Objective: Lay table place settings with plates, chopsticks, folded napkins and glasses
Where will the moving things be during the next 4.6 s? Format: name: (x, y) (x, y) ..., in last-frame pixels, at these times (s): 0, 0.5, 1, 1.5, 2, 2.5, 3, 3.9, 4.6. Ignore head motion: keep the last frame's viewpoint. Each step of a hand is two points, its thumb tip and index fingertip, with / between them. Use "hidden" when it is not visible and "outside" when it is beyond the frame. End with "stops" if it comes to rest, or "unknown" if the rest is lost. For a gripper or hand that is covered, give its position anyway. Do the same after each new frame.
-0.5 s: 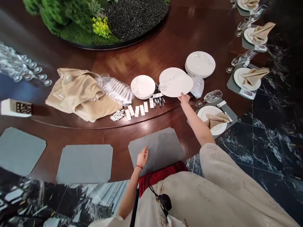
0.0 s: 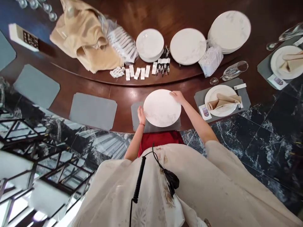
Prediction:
large white plate: (162, 108) (154, 116) stops
small white plate: (150, 43) (150, 43) (150, 43) (150, 43) (150, 43) (151, 49) (156, 113) (154, 114) (154, 116)
left hand: (142, 110)/(141, 107) (143, 118)/(142, 117) (143, 120)/(141, 118) (142, 121)/(141, 118) (142, 120)/(142, 122) (140, 118)/(142, 123) (140, 117)/(143, 121) (147, 120)/(142, 123) (145, 120)/(141, 123)
right hand: (169, 92)/(176, 96) (163, 100)/(163, 100) (170, 117)/(169, 116) unknown

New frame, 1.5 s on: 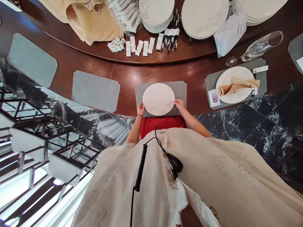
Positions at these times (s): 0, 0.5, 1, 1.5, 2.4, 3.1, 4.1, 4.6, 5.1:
small white plate: (156, 8) (156, 8) (161, 13) (161, 97) (159, 98) stops
left hand: (145, 105)/(144, 103) (145, 104)/(145, 106) (143, 102)/(145, 107) (143, 101)/(146, 105) (150, 104)/(146, 107) (149, 104)/(144, 107) (139, 78)/(136, 82) unknown

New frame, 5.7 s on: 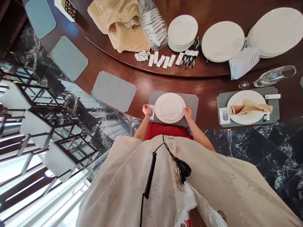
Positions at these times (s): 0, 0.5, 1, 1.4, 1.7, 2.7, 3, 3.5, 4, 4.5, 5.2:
white chopstick rest: (191, 53) (191, 53) (191, 53) (191, 53) (191, 53) (195, 51) (197, 84) (190, 101) stops
left hand: (147, 104)/(148, 105) (157, 117)/(150, 105) (155, 117)/(149, 105) (150, 111)/(145, 103) (154, 102)/(150, 96) (158, 105)/(158, 104) (161, 105)/(162, 104) (163, 111)/(164, 110) (162, 111)/(161, 107) (160, 106)/(158, 105) (162, 105)/(161, 105)
right hand: (184, 107)/(184, 107) (183, 107)/(183, 106) (183, 108)/(183, 107) (206, 83)/(204, 83) (193, 63)/(193, 63) (194, 58)/(193, 60) (198, 85)/(199, 86) (187, 104)/(186, 100) (193, 107)/(191, 103) (192, 107)/(190, 103) (193, 73)/(193, 71)

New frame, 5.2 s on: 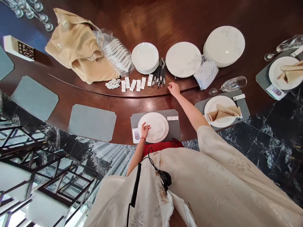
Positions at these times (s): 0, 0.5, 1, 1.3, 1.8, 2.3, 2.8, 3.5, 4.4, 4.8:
pair of black chopsticks: hidden (167, 77) (169, 103) (170, 119) (170, 126) (170, 126) (170, 129) stops

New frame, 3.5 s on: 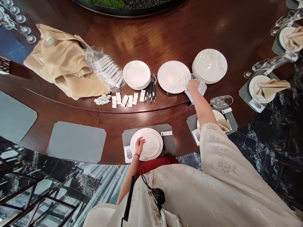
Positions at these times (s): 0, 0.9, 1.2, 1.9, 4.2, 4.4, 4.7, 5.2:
slim white paper packet: hidden hidden (185, 104) (167, 147) (164, 154) stops
beige cloth napkin: (59, 60) (59, 60) (59, 60) (59, 60) hidden (6, 22) outside outside
left hand: (143, 139)/(143, 138) (142, 137)/(142, 136) (144, 139)/(143, 138) (148, 148)/(147, 145) unknown

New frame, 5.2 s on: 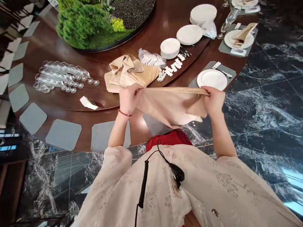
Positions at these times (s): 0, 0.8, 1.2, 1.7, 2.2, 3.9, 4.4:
beige cloth napkin: (173, 105) (177, 116) (176, 111) (180, 114) (165, 105) (180, 105) (183, 97)
left hand: (143, 89)/(142, 89) (173, 101)/(170, 98) (176, 99)/(178, 99) (183, 104)/(180, 97) (148, 93)/(145, 90) (164, 88)/(161, 88) (171, 113)/(173, 110)

